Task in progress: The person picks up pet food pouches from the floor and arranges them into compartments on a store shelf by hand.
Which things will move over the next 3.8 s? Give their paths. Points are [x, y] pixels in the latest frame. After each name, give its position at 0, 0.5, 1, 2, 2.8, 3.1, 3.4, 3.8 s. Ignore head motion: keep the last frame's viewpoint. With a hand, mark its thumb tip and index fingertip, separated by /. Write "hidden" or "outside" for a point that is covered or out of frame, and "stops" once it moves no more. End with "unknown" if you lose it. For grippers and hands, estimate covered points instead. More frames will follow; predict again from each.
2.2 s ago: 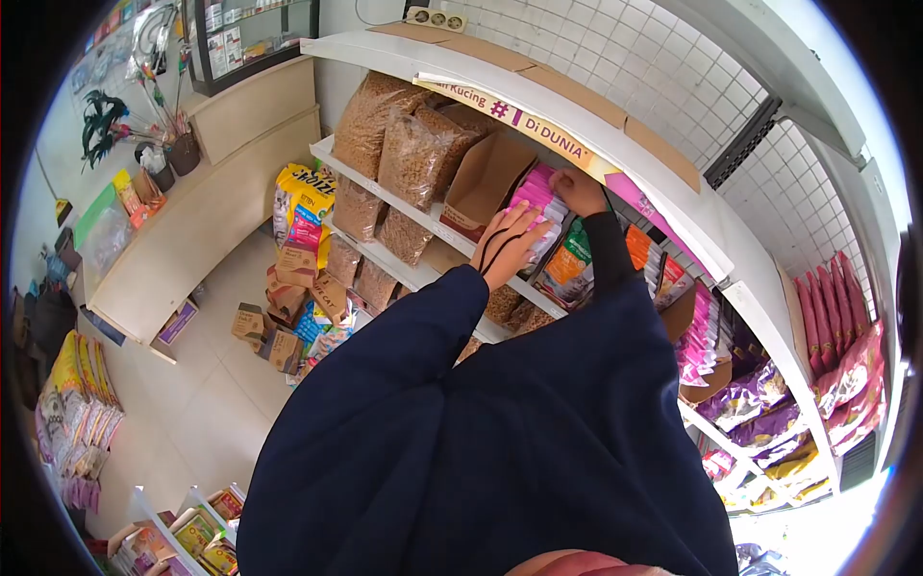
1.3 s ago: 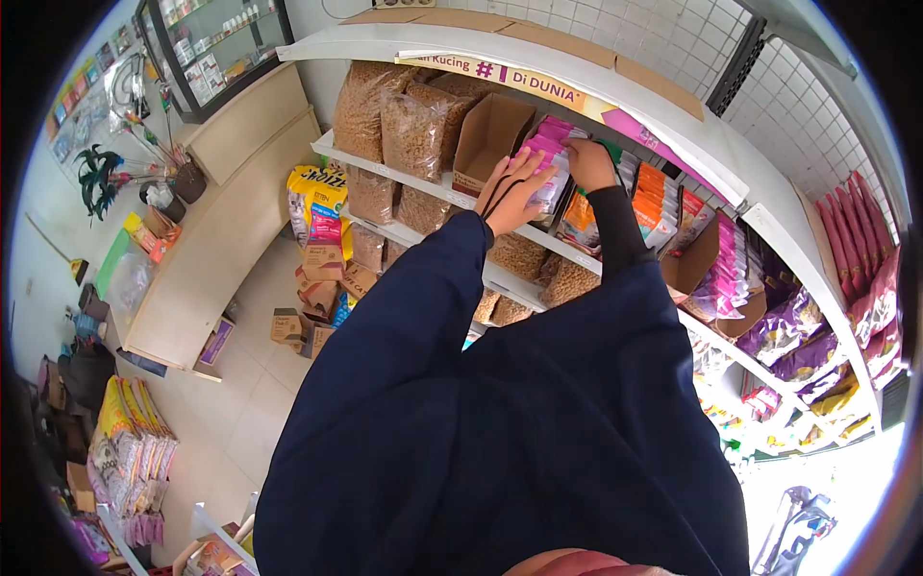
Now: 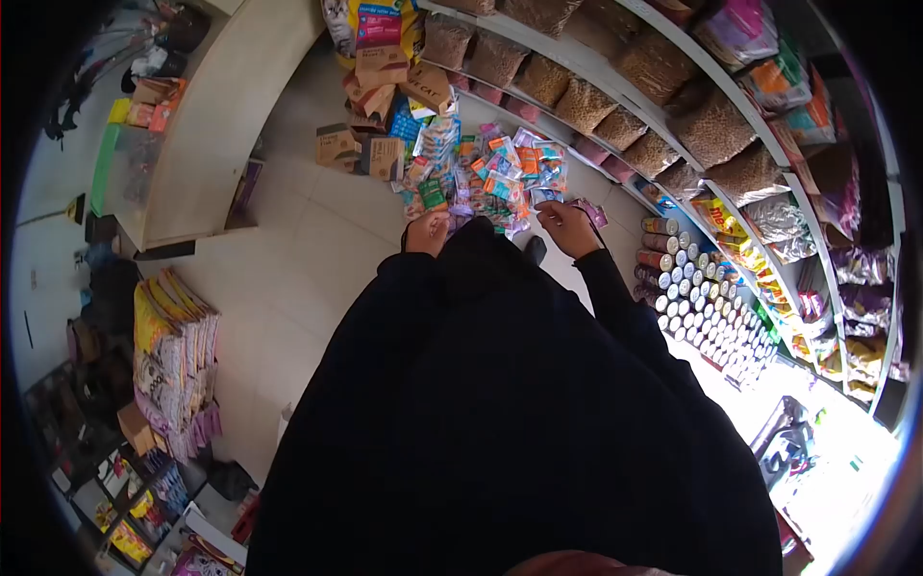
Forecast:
teal, white and orange pouch: hidden hidden hidden [440, 252] [443, 246] [459, 232] [491, 208] [489, 208]
left hand: [448, 221]/[446, 215] [466, 251]/[462, 248] [467, 239]/[466, 241] [443, 256]/[437, 251] [434, 246]/[432, 247] [417, 222]/[419, 222] [433, 245]/[426, 249] [428, 242]/[426, 244]
right hand: [541, 217]/[539, 207] [521, 232]/[521, 228] [522, 233]/[522, 237] [496, 250]/[496, 251] [454, 250]/[452, 237] [460, 240]/[466, 228] [489, 211]/[499, 203] [491, 217]/[503, 203]

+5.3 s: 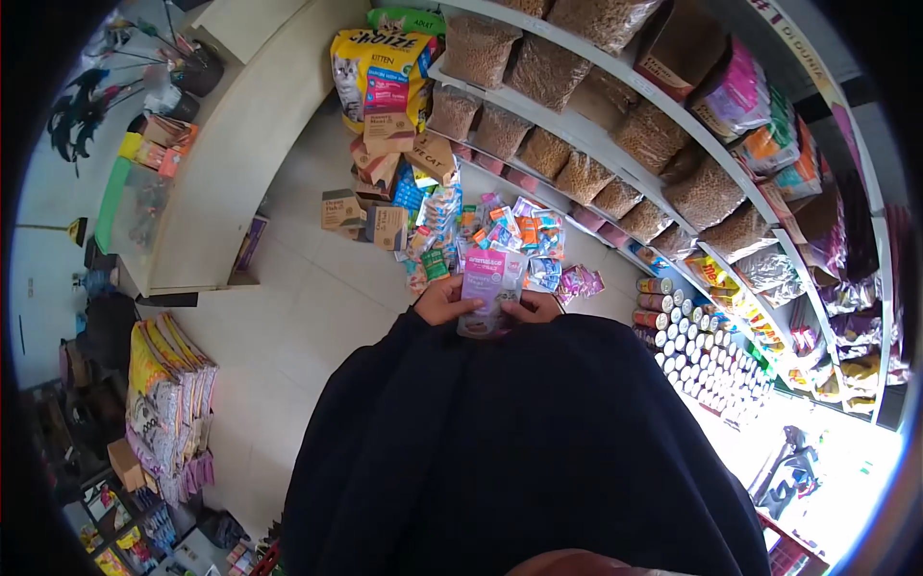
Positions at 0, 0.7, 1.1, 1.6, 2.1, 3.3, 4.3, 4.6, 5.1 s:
pink and lilac pet food pouch: [490, 292] [568, 242] [684, 202] [739, 147] [731, 109] [731, 97] stops
left hand: [478, 306]/[487, 284] [532, 276]/[538, 263] [654, 220]/[658, 204] [719, 138]/[720, 131] [714, 113]/[711, 102] [714, 109]/[702, 97] [713, 106]/[699, 92] [718, 109]/[703, 94] [718, 106]/[709, 96]
right hand: [504, 304]/[500, 303] [595, 266]/[594, 258] [691, 240]/[689, 237] [751, 169]/[756, 165] [760, 142]/[761, 138] [752, 137]/[752, 138] [743, 128]/[746, 134] stops

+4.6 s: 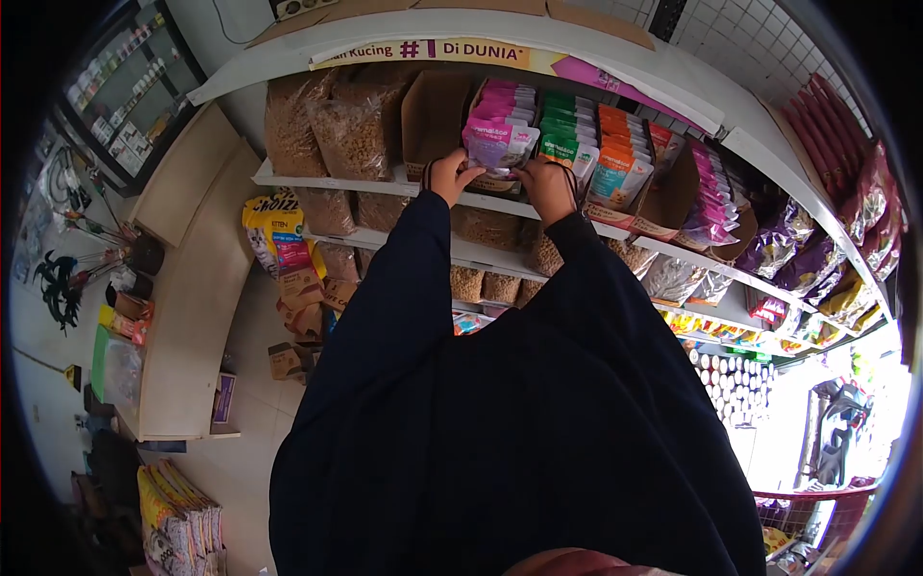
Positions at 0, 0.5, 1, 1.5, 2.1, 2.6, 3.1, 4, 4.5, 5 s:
pink and lilac pet food pouch: [499, 148] [500, 149] [500, 151] [499, 151] [496, 154] [496, 152] [491, 153] [486, 159] stops
left hand: [485, 171]/[464, 167] [480, 169]/[466, 166] [476, 167]/[462, 161] [473, 166]/[461, 162] [470, 164]/[458, 163] [463, 164]/[457, 160] stops

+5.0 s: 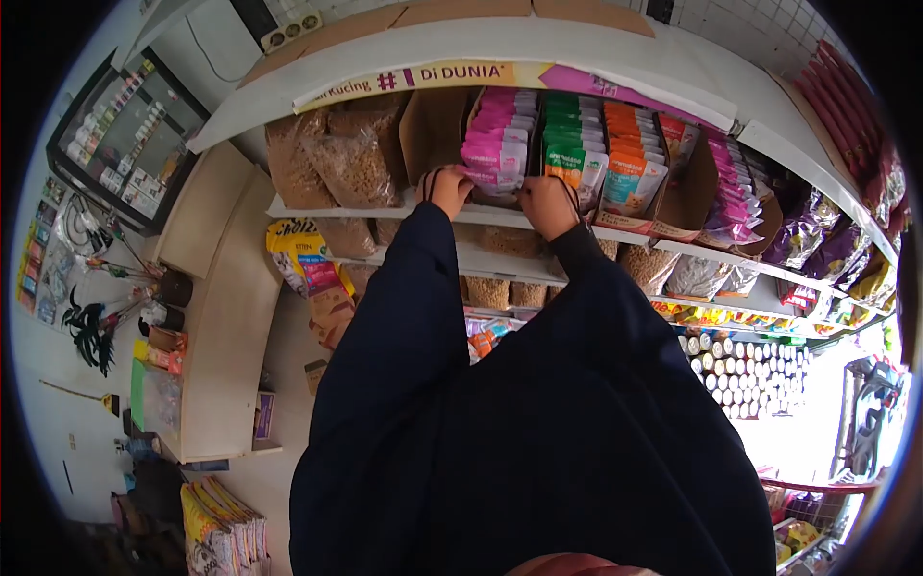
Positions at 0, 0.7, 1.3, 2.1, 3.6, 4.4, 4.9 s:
pink and lilac pet food pouch: hidden hidden hidden hidden [452, 376] [384, 400] [427, 381]
left hand: [470, 185]/[470, 179] [434, 223]/[432, 212] [383, 362]/[384, 358] [452, 401]/[453, 403] [449, 391]/[447, 388] [374, 402]/[373, 400] [417, 386]/[415, 378]
right hand: [520, 194]/[525, 192] [520, 225]/[523, 196] [459, 350]/[455, 339] [473, 374]/[479, 369] [457, 379]/[464, 380] [392, 404]/[398, 395] [445, 390]/[440, 374]

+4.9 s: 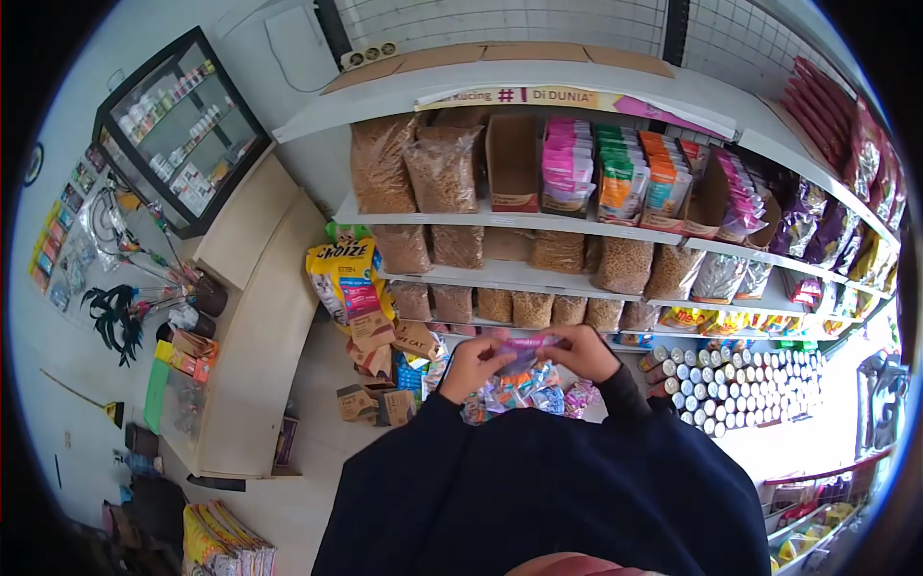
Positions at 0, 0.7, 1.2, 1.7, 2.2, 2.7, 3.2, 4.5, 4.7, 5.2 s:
pink and lilac pet food pouch: [522, 350] [617, 132] [599, 117] [587, 120] [579, 125] [577, 126] [573, 129] stops
left hand: [511, 358]/[507, 353] [580, 192]/[568, 147] [591, 192]/[568, 149] [590, 189]/[568, 151] [543, 125]/[538, 115] [548, 137]/[545, 131] [545, 140]/[539, 135] [545, 140]/[543, 130] [539, 148]/[539, 137] [543, 146]/[541, 138]
right hand: [543, 353]/[537, 340] [638, 153]/[634, 139] [611, 126]/[609, 119] [596, 123]/[596, 123] [596, 122]/[594, 106] [585, 129]/[588, 116] [589, 145]/[594, 142] [585, 154]/[587, 138] [585, 156]/[585, 142] [589, 158]/[593, 146]

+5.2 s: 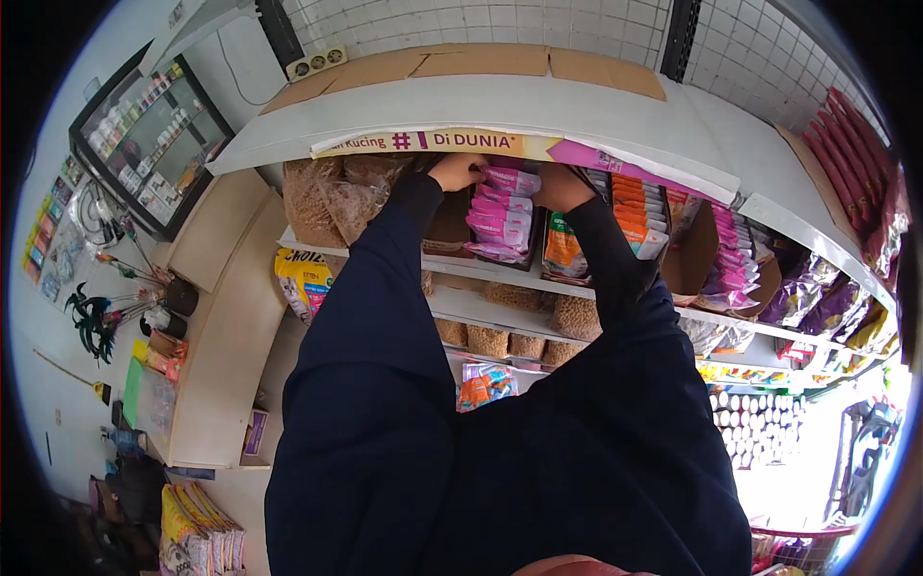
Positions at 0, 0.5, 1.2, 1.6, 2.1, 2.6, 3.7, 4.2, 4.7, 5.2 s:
pink and lilac pet food pouch: [511, 180] [514, 180] [512, 180] [509, 180] [506, 184] [509, 180] [449, 222] hidden hidden hidden
left hand: [483, 183]/[483, 172] [485, 185]/[488, 174] [483, 188]/[483, 179] [490, 189]/[490, 174] [487, 189]/[489, 178] [485, 185]/[485, 170] [351, 379]/[351, 363] [344, 435]/[349, 426] [398, 458]/[400, 456] [433, 447]/[433, 446]
right hand: [536, 201]/[546, 185] [541, 201]/[545, 185] [537, 193]/[538, 180] [522, 193]/[534, 180] [527, 193]/[531, 180] [529, 190]/[530, 178] [491, 275]/[494, 252] [410, 438]/[410, 434] [443, 447]/[447, 445] [455, 436]/[459, 427]

